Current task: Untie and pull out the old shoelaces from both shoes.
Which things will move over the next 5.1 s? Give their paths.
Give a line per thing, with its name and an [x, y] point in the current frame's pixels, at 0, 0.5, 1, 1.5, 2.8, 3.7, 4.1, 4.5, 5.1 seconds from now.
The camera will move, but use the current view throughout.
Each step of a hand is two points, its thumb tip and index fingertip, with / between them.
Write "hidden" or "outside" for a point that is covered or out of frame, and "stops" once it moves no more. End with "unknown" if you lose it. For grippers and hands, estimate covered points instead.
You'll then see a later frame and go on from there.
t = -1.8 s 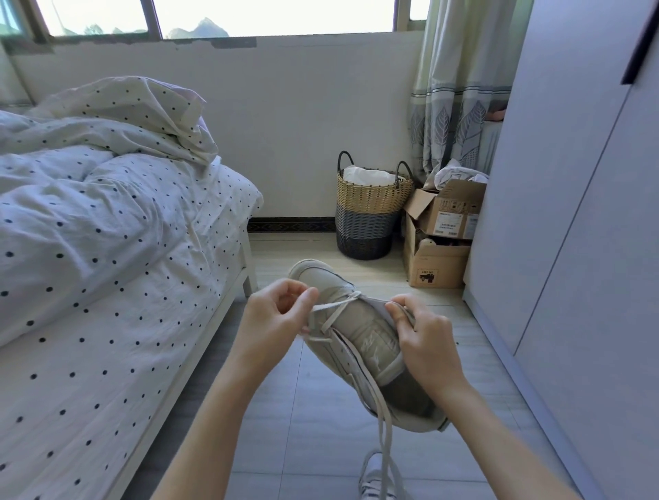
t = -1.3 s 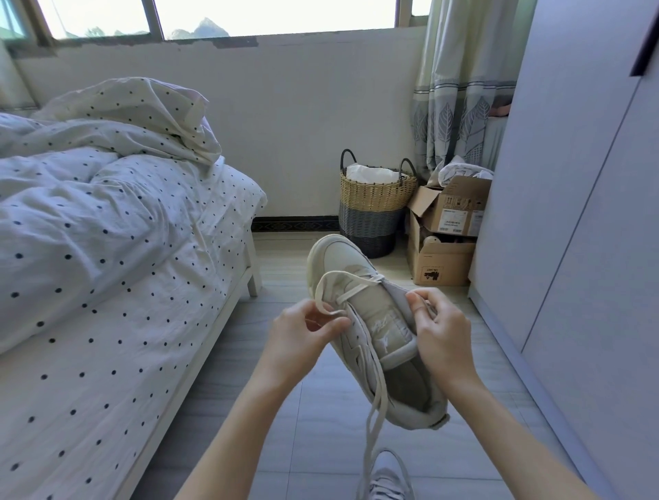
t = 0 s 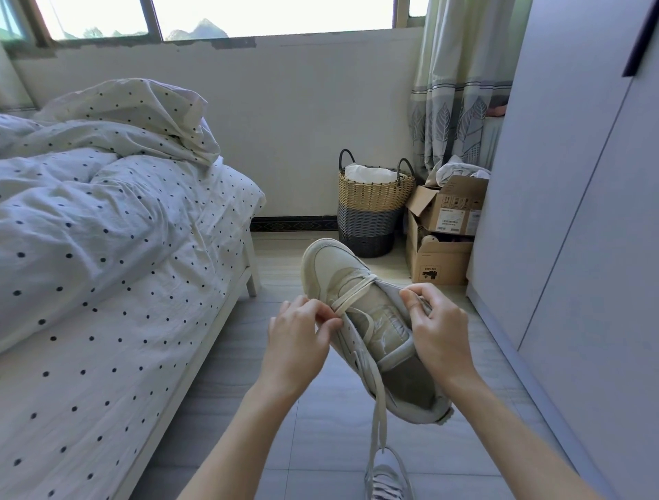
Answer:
white sneaker: [376, 332] [396, 342] [375, 331] [365, 348] [375, 352] [377, 357] [377, 382] [354, 404] [363, 398]
flat off-white shoelace: [350, 301] [347, 324] [345, 302] [331, 322] [347, 330] [348, 350] [347, 384] [322, 384] [335, 403]
left hand: [339, 311]/[337, 317] [250, 281]/[256, 279] [341, 310]/[335, 319] [322, 300]/[329, 300] [337, 312]/[333, 323] [319, 280]/[321, 314] [352, 333]/[345, 324] [296, 281]/[303, 289] [341, 340]/[348, 329]
right hand: [402, 289]/[397, 300] [420, 297]/[414, 308] [400, 288]/[395, 300] [374, 302]/[374, 307] [388, 303]/[383, 310] [392, 304]/[386, 312] [382, 330]/[377, 332] [355, 351]/[353, 354] [365, 343]/[362, 349]

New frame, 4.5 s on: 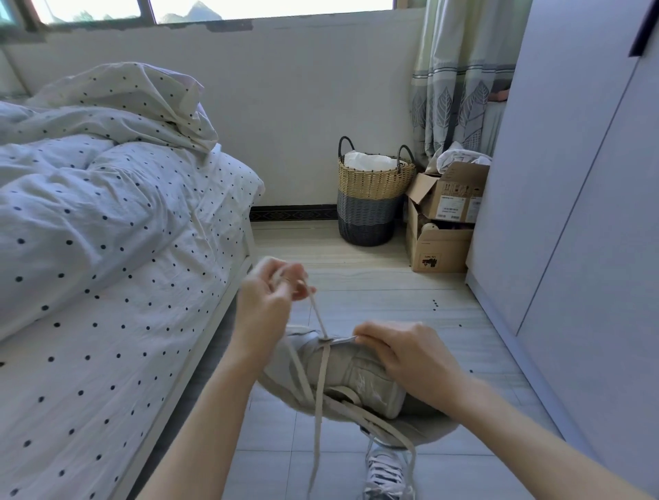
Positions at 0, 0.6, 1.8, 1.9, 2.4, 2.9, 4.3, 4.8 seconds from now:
white sneaker: [355, 386] [364, 380] [367, 382] [366, 385] [358, 388] [349, 388] [382, 333] [383, 336]
flat off-white shoelace: [323, 366] [337, 385] [338, 385] [335, 387] [323, 389] [253, 359] [333, 321] [334, 319]
left hand: [297, 266]/[304, 274] [342, 324]/[349, 314] [341, 310]/[335, 297] [341, 334]/[342, 333] [326, 320]/[327, 330] [215, 260]/[218, 261] [328, 305]/[325, 300] [337, 314]/[331, 313]
right hand: [356, 334]/[354, 338] [366, 326]/[362, 333] [360, 330]/[364, 336] [362, 329]/[362, 337] [353, 329]/[354, 337] [347, 332]/[342, 340] [402, 287]/[399, 302] [407, 286]/[398, 294]

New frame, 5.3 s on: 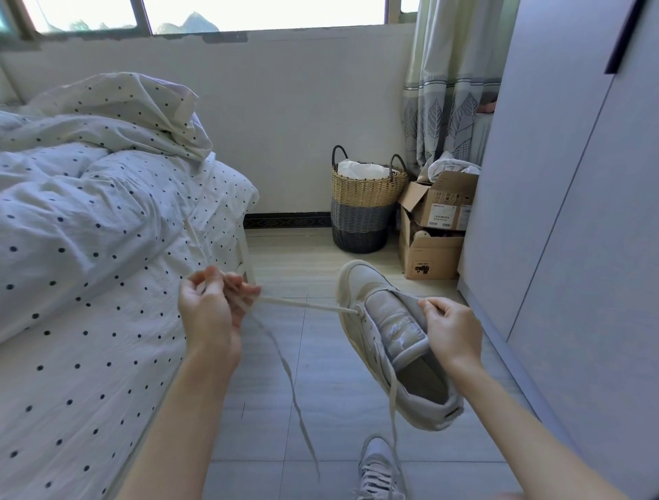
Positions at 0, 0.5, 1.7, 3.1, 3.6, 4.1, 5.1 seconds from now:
white sneaker: [397, 343] [385, 339] [377, 338] [376, 340] [378, 338] [375, 342] [373, 361]
flat off-white shoelace: [304, 305] [333, 362] [336, 376] [317, 382] [316, 379] [318, 389] [312, 406]
left hand: [215, 267]/[220, 267] [342, 312]/[332, 317] [328, 308]/[326, 321] [317, 294]/[324, 309] [311, 292]/[327, 306] [306, 299]/[322, 310] [291, 291]/[303, 306]
right hand: [425, 298]/[415, 304] [411, 292]/[401, 296] [400, 289]/[392, 296] [405, 292]/[397, 296] [409, 290]/[402, 295] [405, 295]/[396, 301] [398, 309]/[390, 320]

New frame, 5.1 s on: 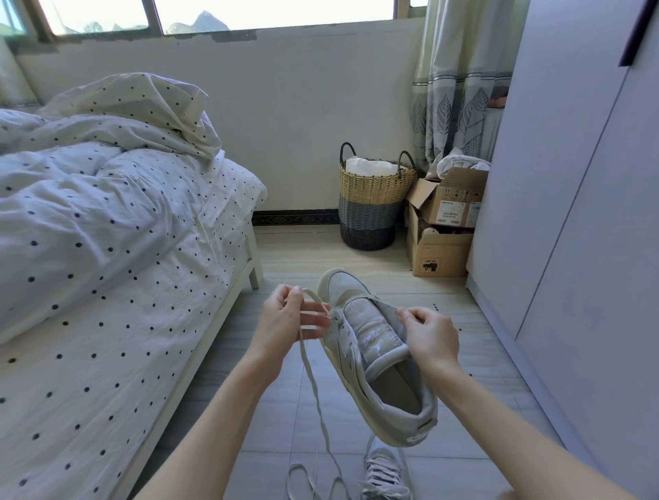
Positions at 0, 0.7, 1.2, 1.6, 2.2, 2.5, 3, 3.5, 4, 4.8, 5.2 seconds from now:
white sneaker: [378, 356] [344, 378] [335, 391] [335, 404] stops
white sneaker: [386, 475] [386, 475] [386, 475] [386, 475] [377, 484] [382, 457] [380, 307] [380, 309] [384, 320] [394, 338] [365, 340]
flat off-white shoelace: [316, 397] [295, 436] [292, 443] [273, 425] [288, 444] stops
flat off-white shoelace: [384, 477] [384, 477] [384, 477] [384, 477] [382, 481] [381, 440] [381, 286] [375, 275] [371, 293] [373, 311] [348, 304]
left hand: [297, 286]/[309, 301] [289, 373]/[290, 379] outside/[322, 487] [297, 462]/[299, 442] [366, 499]/[371, 478] [366, 451]/[368, 442] [360, 292]/[366, 285] [347, 294]/[351, 298] [312, 286]/[308, 276] [306, 318]/[298, 327] [359, 315]/[351, 315]
right hand: [403, 305]/[395, 315] [368, 353]/[365, 364] [357, 381]/[353, 386] [361, 413]/[363, 413] outside [404, 461]/[395, 455] [394, 306]/[391, 305] [416, 281]/[404, 298] [410, 287]/[409, 311] [410, 296]/[408, 317] [375, 299]/[377, 318]

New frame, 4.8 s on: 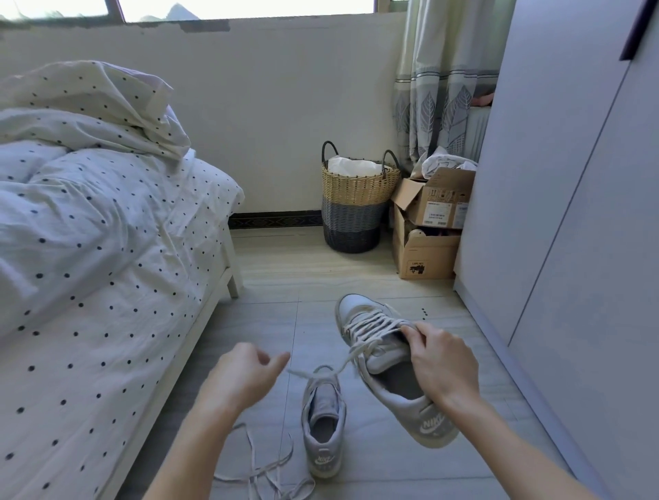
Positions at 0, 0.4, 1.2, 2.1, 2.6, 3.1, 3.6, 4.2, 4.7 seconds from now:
white sneaker: [391, 369] [360, 379] [364, 381] [372, 370] [352, 397] [350, 395] [351, 406] stops
flat off-white shoelace: [366, 336] [338, 331] [333, 357] [352, 349] [329, 402] [330, 383] [312, 373] [325, 394] [313, 384]
left hand: [288, 348]/[280, 359] [351, 346]/[341, 345] [342, 319]/[351, 347] [325, 346]/[327, 350] [335, 347]/[337, 352] [337, 335]/[336, 325] [280, 297]/[295, 311] [345, 333]/[332, 350] [209, 285]/[221, 287]
right hand: [408, 318]/[405, 341] [369, 326]/[371, 346] [370, 327]/[374, 345] [387, 326]/[384, 336] [352, 351]/[344, 346] [360, 347]/[363, 347] [352, 350]/[357, 351] [351, 348]/[356, 348] [361, 352]/[371, 360]

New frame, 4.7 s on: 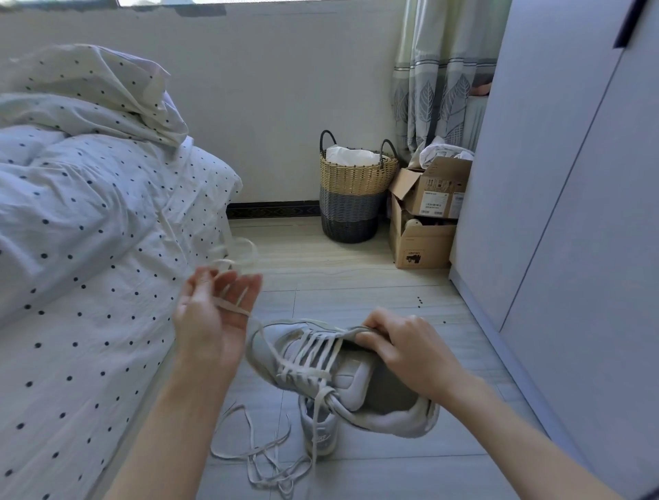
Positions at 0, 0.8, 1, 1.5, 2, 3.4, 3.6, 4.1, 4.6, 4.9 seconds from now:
white sneaker: [345, 377] [357, 310] [357, 302] [349, 303] [342, 323] [379, 323] [369, 323] [364, 330] [364, 329] [390, 329]
flat off-white shoelace: [309, 359] [339, 288] [342, 282] [337, 289] [323, 303] [356, 302] [345, 299] [340, 297] [336, 303] [364, 314]
left hand: [209, 264]/[220, 266] [346, 319]/[329, 311] [338, 306]/[328, 305] [332, 306]/[323, 315] [301, 297]/[303, 308] [307, 322]/[298, 296] [348, 336]/[339, 322] [322, 299]/[321, 311] [302, 309]/[284, 326] [299, 341]/[279, 363]
right hand: [354, 329]/[364, 337] [388, 282]/[393, 290] [389, 276]/[395, 285] [384, 279]/[390, 286] [372, 298]/[380, 306] [416, 286]/[415, 299] [407, 284]/[406, 298] [396, 288]/[395, 301] [395, 289]/[397, 301] [416, 292]/[421, 304]

